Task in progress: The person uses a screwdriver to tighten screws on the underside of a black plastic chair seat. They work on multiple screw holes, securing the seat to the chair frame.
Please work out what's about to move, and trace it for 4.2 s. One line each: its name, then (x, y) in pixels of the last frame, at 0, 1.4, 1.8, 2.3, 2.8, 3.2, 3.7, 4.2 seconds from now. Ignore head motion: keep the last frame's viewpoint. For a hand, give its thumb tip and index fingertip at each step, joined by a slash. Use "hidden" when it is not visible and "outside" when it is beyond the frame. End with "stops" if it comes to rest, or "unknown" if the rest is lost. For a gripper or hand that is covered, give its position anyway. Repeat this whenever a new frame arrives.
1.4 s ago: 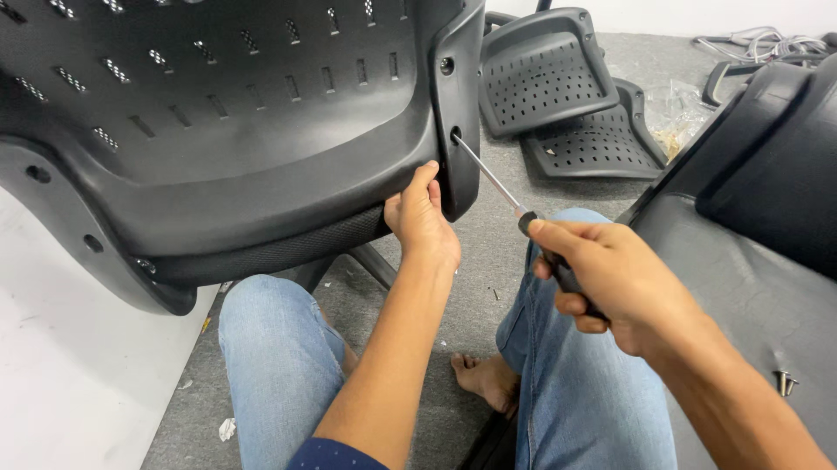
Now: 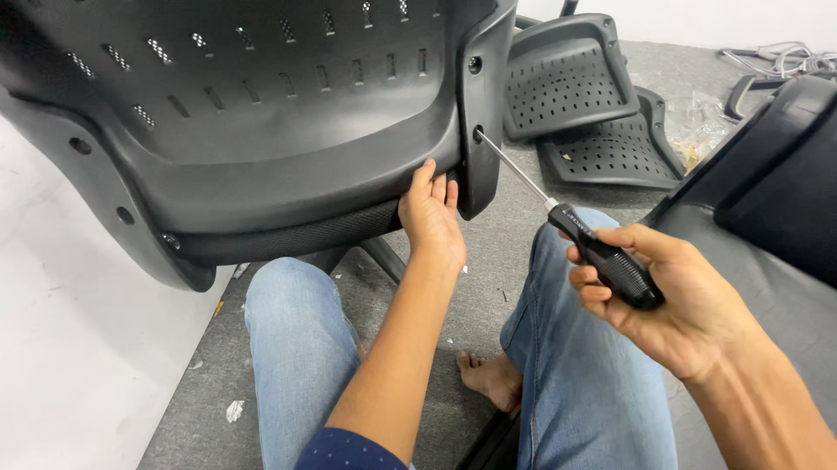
black-handled screwdriver: (564, 217) (543, 233) (545, 236) (542, 242) (540, 232) (551, 231) (531, 248) (549, 230)
left hand: (426, 161)/(428, 159) (427, 168)/(428, 167) (427, 168)/(428, 169) (424, 170)/(424, 172) stops
right hand: (608, 231)/(581, 253) (578, 256)/(549, 261) (552, 275)/(569, 243) (562, 257)/(539, 274) (582, 254)/(554, 262) (564, 281)/(582, 242) (533, 282)/(539, 270) (586, 240)/(569, 258)

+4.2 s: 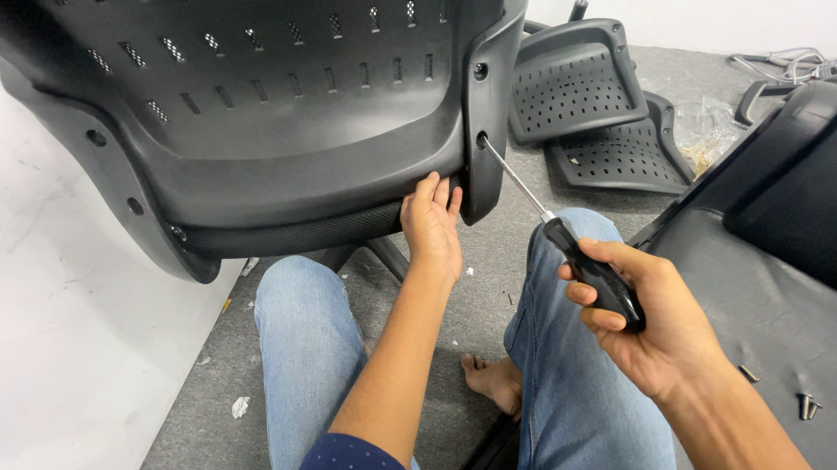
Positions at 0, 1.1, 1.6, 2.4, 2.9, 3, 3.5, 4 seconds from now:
left hand: (433, 173)/(433, 177) (434, 174)/(433, 177) (432, 173)/(433, 176) (435, 173)/(435, 176) (434, 172)/(434, 176) (436, 171)/(434, 174) (425, 148)/(438, 163) (422, 150)/(434, 169)
right hand: (593, 241)/(576, 259) (571, 259)/(582, 231) (563, 257)/(544, 245) (561, 260)/(538, 256) (566, 245)/(556, 256) (573, 240)/(559, 264) (558, 245)/(551, 266) (559, 245)/(559, 247)

